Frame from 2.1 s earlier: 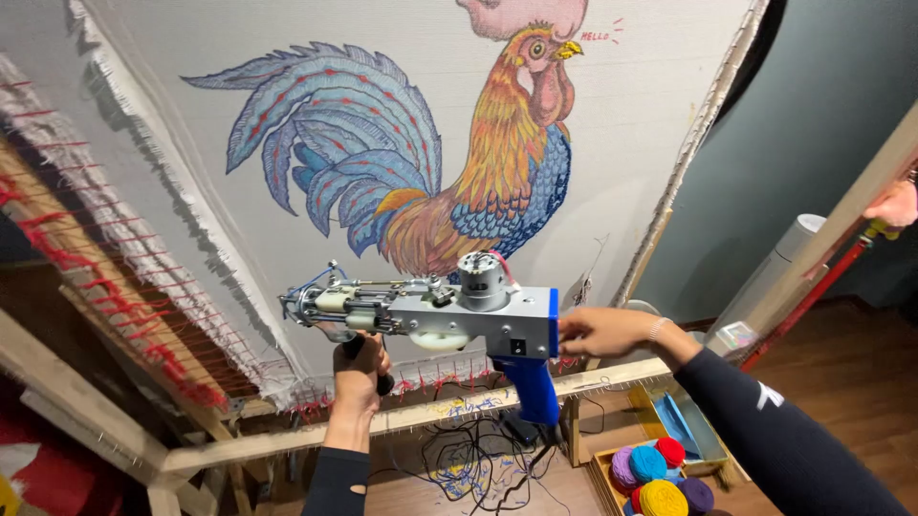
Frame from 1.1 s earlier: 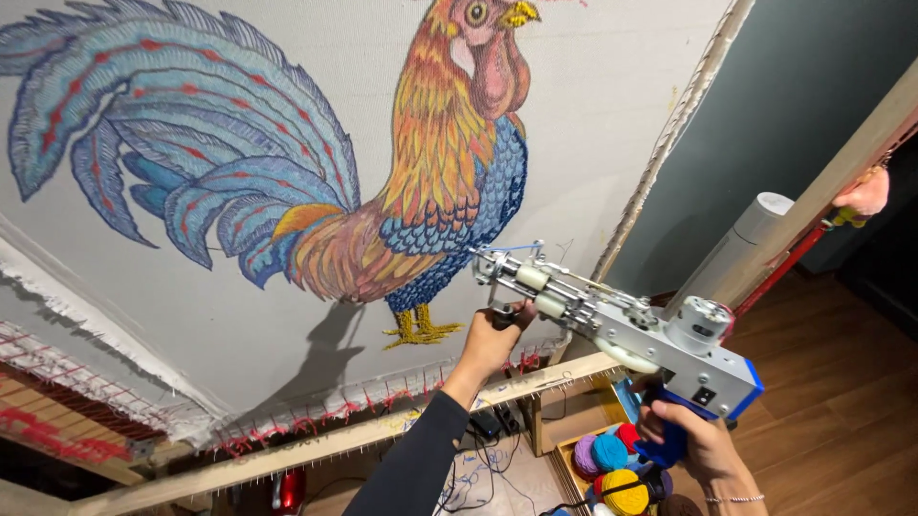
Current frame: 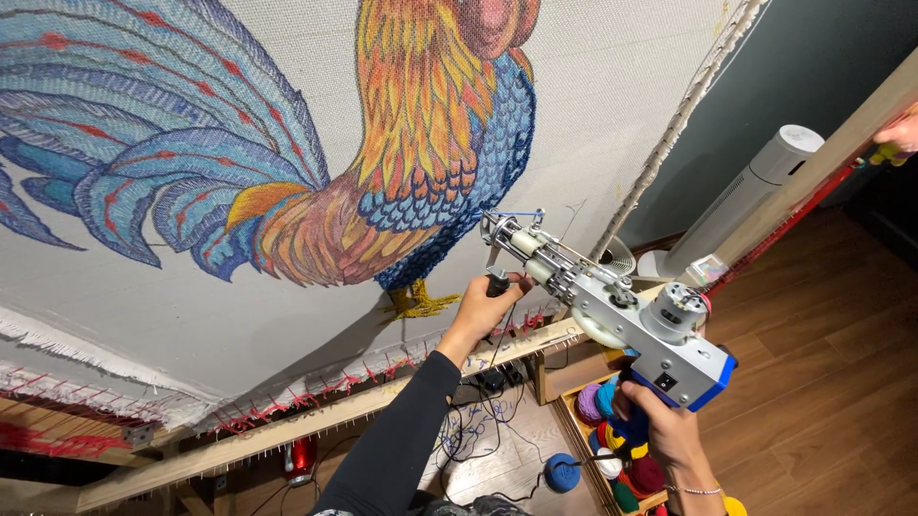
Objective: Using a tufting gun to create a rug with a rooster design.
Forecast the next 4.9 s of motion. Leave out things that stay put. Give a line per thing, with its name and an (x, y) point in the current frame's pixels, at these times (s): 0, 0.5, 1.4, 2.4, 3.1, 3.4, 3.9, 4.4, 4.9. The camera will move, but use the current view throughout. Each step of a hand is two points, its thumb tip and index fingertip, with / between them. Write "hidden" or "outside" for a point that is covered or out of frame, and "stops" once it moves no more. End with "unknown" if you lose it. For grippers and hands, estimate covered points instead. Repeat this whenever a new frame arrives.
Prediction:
silver and blue tufting gun: (614, 312) (604, 307) (562, 295) (554, 282) (556, 286) (555, 290) (613, 301) (657, 314) (651, 317)
left hand: (525, 286)/(527, 285) (518, 280)/(515, 289) (468, 264)/(447, 273) (471, 254)/(451, 268) (482, 247)/(475, 256) (488, 244)/(483, 254) (524, 272)/(522, 254) (532, 265)/(542, 261) (469, 210)/(477, 212)
right hand: (628, 387)/(628, 380) (616, 377)/(603, 361) (550, 369)/(532, 354) (541, 356)/(529, 344) (542, 360)/(539, 350) (551, 363)/(553, 358) (613, 382)/(614, 383) (667, 399)/(658, 371) (663, 400)/(653, 377)

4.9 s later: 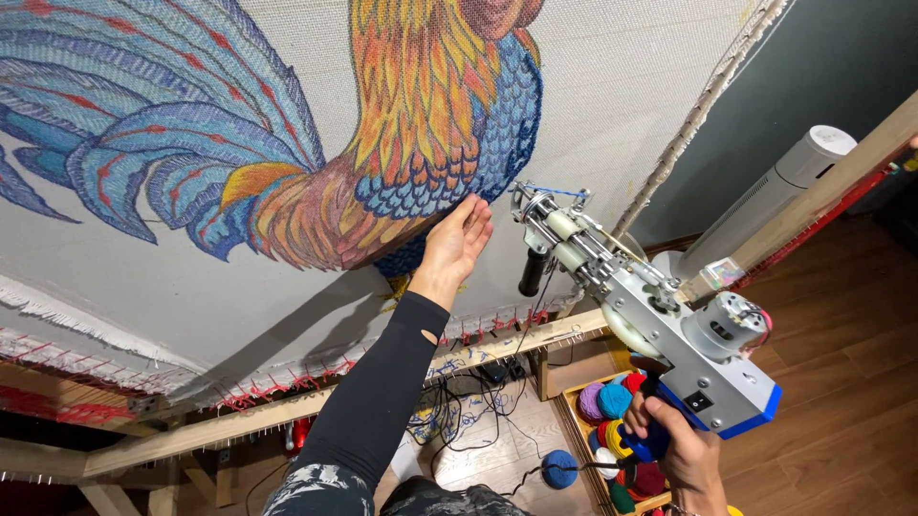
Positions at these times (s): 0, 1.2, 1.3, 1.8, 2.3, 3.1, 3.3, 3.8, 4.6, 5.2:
silver and blue tufting gun: (648, 315) (611, 310) (610, 309) (608, 307) (606, 306) (576, 286) (574, 280) stops
left hand: (470, 198)/(478, 200) (529, 292)/(527, 283) (529, 284)/(512, 266) (530, 281)/(525, 273) (528, 281)/(523, 277) (504, 248)/(505, 242) (495, 240)/(497, 247) (491, 238)/(490, 248) (499, 234)/(499, 245) (502, 235)/(511, 236)
right hand: (653, 400)/(646, 376) (621, 396)/(598, 362) (619, 395)/(595, 362) (616, 395)/(591, 362) (613, 394)/(589, 359) (562, 361)/(550, 345) (561, 357)/(548, 348) (562, 355)/(545, 344) (564, 352)/(549, 340) (568, 352)/(560, 341)

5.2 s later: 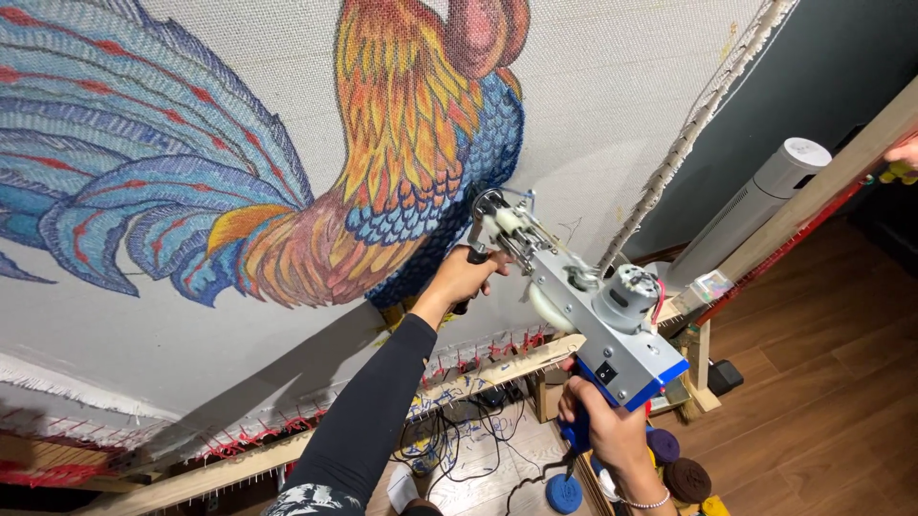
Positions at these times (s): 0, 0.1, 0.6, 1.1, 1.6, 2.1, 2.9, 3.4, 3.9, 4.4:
silver and blue tufting gun: (579, 304) (578, 304) (618, 316) (663, 322) (689, 332) (673, 328) (658, 335) (637, 332) (626, 331) (628, 332)
left hand: (498, 261)/(507, 262) (504, 255)/(507, 261) (528, 290)/(533, 280) (561, 278)/(563, 283) (464, 232)/(480, 235) (478, 243)/(479, 248) (479, 249)/(475, 252) (548, 304)/(546, 290) (537, 302)/(536, 309) (541, 309)/(533, 310)
right hand: (575, 380)/(566, 368) (578, 380)/(571, 370) (634, 405)/(634, 392) (676, 415)/(654, 376) (707, 429)/(690, 380) (693, 426)/(670, 386) (680, 427)/(659, 389) (659, 423)/(642, 390) (644, 423)/(615, 386) (645, 424)/(615, 387)

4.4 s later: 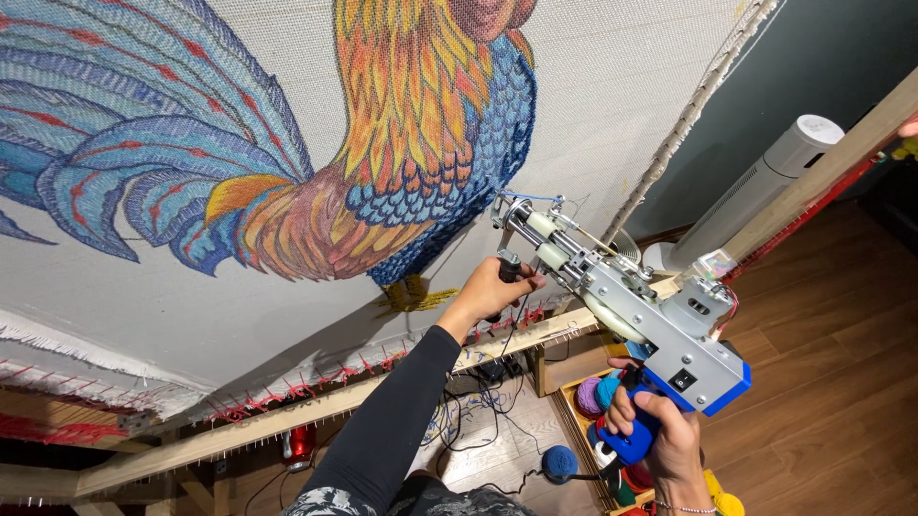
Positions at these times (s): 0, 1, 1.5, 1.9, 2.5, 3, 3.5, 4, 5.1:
silver and blue tufting gun: (630, 307) (592, 280) (593, 274) (596, 280) (653, 311) (643, 313) (635, 303) (611, 286) (579, 271)
left hand: (542, 282)/(535, 284) (509, 245)/(506, 255) (511, 233)/(507, 246) (516, 228)/(509, 247) (560, 265)/(568, 267) (552, 269)/(557, 274) (545, 260)/(548, 266) (541, 247)/(544, 257) (518, 225)/(518, 237)
right hand: (643, 397)/(614, 361) (578, 357)/(562, 347) (579, 353)/(569, 345) (578, 354)/(573, 347) (655, 406)/(643, 408) (653, 402)/(646, 369) (650, 390)/(652, 378) (632, 377)/(641, 348) (583, 365)/(587, 349)

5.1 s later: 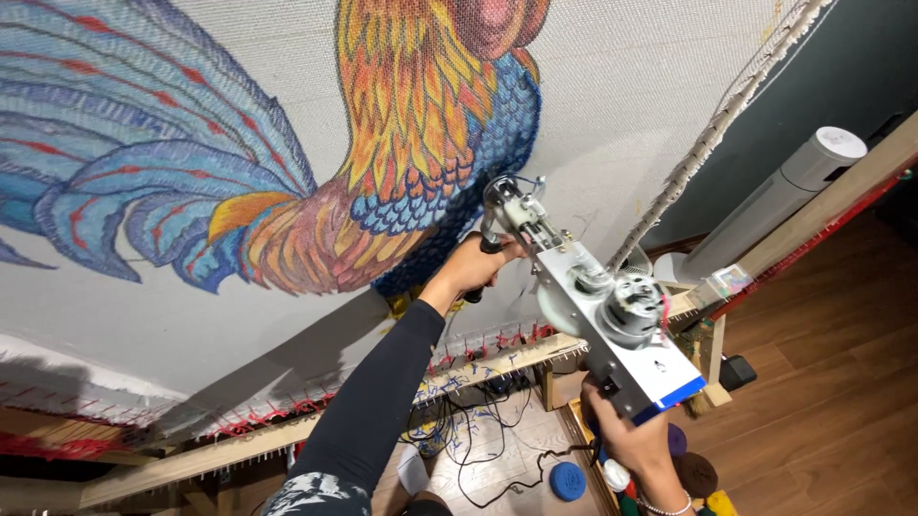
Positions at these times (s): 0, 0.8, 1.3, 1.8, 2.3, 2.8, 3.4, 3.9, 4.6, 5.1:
silver and blue tufting gun: (585, 294) (702, 327) (716, 326) (704, 327) (705, 331) (698, 335) (675, 333) (658, 330) (541, 320) (491, 326)
left hand: (522, 245)/(522, 256) (584, 277)/(573, 278) (502, 212)/(493, 204) (505, 211)/(492, 200) (490, 205)/(491, 205) (498, 202)/(491, 199) (504, 198)/(490, 196) (563, 309)/(551, 281) (448, 318)/(454, 315) (410, 320)/(408, 334)
right hand: (589, 392)/(593, 375) (709, 431)/(674, 377) (726, 434)/(691, 382) (719, 437)/(697, 391) (721, 436)/(695, 390) (713, 437)/(689, 388) (694, 435)/(675, 396) (687, 430)/(670, 390) (602, 242)/(580, 237) (491, 206)/(499, 202)

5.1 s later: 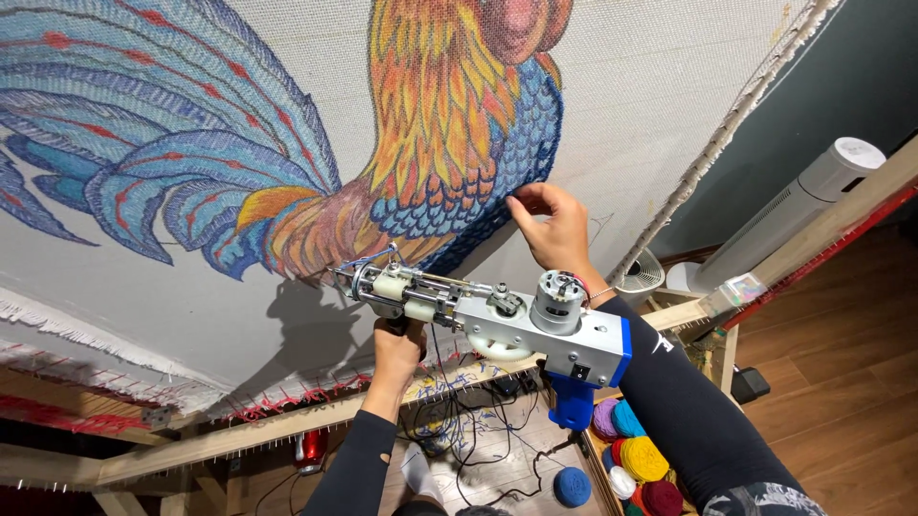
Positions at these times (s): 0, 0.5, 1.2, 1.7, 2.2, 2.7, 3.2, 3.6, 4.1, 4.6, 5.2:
silver and blue tufting gun: (502, 322) (505, 332) (499, 337) (496, 340) (491, 347) (490, 348) (576, 327) (673, 343) (671, 334) (645, 324) (641, 328)
left hand: (423, 313)/(420, 326) (425, 316)/(422, 331) (420, 322)/(420, 333) (419, 324)/(419, 335) (415, 328)/(416, 339) (415, 331)/(415, 341) (482, 310)/(484, 315) (566, 289)/(562, 286) (564, 298)/(567, 281) (543, 288)/(547, 287) (548, 297)/(540, 306)
right hand: (509, 202)/(516, 199) (520, 214)/(526, 214) (510, 197)/(514, 200) (506, 201)/(512, 196) (510, 219)/(516, 214) (497, 288)/(492, 275) (747, 406)/(660, 372) (682, 432)/(674, 406) (673, 419)/(674, 404) (652, 407)/(653, 385) (646, 411)/(643, 387)

